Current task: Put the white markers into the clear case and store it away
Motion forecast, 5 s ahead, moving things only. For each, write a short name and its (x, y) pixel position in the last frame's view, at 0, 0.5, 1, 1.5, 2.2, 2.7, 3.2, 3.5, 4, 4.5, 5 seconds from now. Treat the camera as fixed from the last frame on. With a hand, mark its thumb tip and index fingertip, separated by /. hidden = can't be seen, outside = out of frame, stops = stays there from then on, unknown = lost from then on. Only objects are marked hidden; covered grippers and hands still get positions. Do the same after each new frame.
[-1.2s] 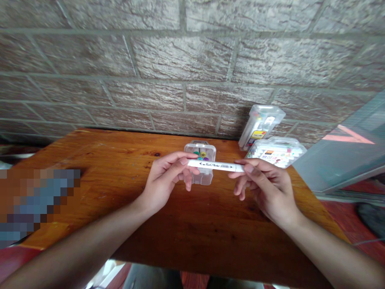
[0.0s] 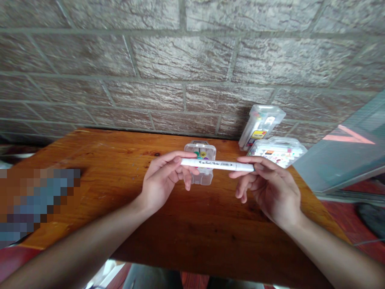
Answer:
white marker with green cap end: (217, 165) (217, 166) (216, 171) (215, 173) (206, 180) (214, 186) (214, 184) stops
left hand: (184, 159)/(197, 157) (191, 163)/(198, 159) (203, 173)/(199, 167) (202, 176)/(201, 168) (203, 181)/(207, 174) (208, 205)/(224, 181) (200, 192)/(220, 186) (199, 188)/(216, 185) (198, 191)/(216, 184) (197, 187)/(213, 185) (200, 195)/(216, 188)
right hand: (253, 163)/(239, 159) (248, 167)/(237, 162) (235, 175)/(235, 167) (230, 178)/(230, 171) (219, 197)/(220, 196) (222, 187)/(219, 178) (226, 183)/(222, 174) stops

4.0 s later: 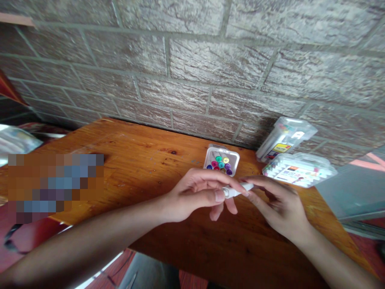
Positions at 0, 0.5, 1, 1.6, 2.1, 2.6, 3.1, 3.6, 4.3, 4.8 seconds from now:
left hand: (231, 197)/(246, 193) (229, 193)/(243, 194) (234, 202)/(247, 197) (228, 196)/(247, 193) (227, 189)/(244, 194) (232, 197)/(245, 198) (227, 194)/(245, 193) (226, 195)/(244, 193) (229, 196)/(241, 197) (225, 185)/(241, 197)

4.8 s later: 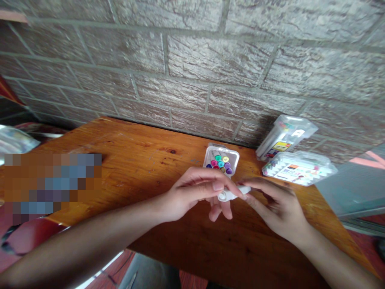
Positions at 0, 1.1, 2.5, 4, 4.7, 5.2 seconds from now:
white marker with green cap end: (233, 193) (235, 190) (243, 183) (239, 202) (248, 210) (248, 213)
left hand: (225, 185)/(241, 197) (227, 185)/(245, 190) (231, 184)/(230, 176) (227, 206)/(234, 204) (224, 207)/(240, 210) (225, 209)/(241, 214)
right hand: (244, 195)/(241, 186) (243, 196)/(242, 187) (253, 193)/(254, 183) (249, 215)/(251, 201) (294, 236)/(265, 212) (292, 230)/(264, 217)

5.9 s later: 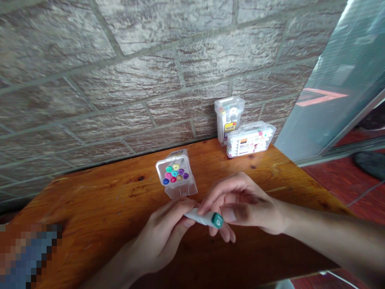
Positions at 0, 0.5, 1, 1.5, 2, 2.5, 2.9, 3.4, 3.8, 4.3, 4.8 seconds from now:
white marker with green cap end: (200, 217) (200, 216) (199, 216) (199, 216) (199, 216) (199, 216) (199, 216) (199, 215) (199, 216) (199, 216) (197, 209)
right hand: (219, 216)/(200, 216) (218, 214)/(200, 216) (218, 214)/(199, 215) (217, 215)/(199, 215) (217, 215)/(199, 215) (218, 215)/(200, 215) (218, 215)/(199, 215) (219, 218)/(200, 215) (218, 218)/(201, 213) (218, 219)/(200, 211) (219, 205)/(203, 201)

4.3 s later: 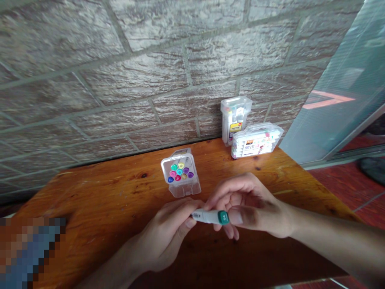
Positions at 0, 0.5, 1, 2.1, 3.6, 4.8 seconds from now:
white marker with green cap end: (205, 216) (202, 208) (202, 205) (209, 190) (203, 178) (195, 182)
left hand: (194, 218)/(207, 215) (192, 215)/(208, 210) (190, 211)/(205, 205) (195, 212)/(202, 195) (181, 193)/(182, 186) (164, 179)/(171, 175)
right hand: (226, 220)/(206, 211) (227, 206)/(210, 201) (210, 218)/(205, 202) (229, 171)/(226, 169) (231, 165)/(224, 162) (222, 190)/(215, 181)

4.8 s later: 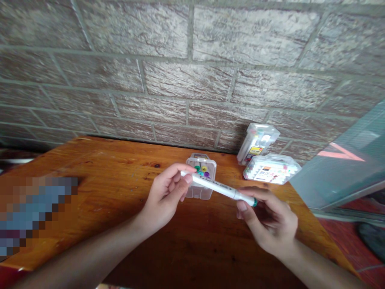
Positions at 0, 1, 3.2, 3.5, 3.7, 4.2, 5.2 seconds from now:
white marker with green cap end: (218, 188) (222, 203) (220, 188) (216, 178) (210, 174) stops
left hand: (192, 176)/(195, 175) (189, 171)/(187, 163) unknown
right hand: (239, 204)/(239, 194) (244, 224)/(245, 217) (223, 202)/(223, 191) (215, 187)/(216, 178) (211, 180)/(211, 174) (210, 177)/(210, 170) (210, 176)/(210, 172)

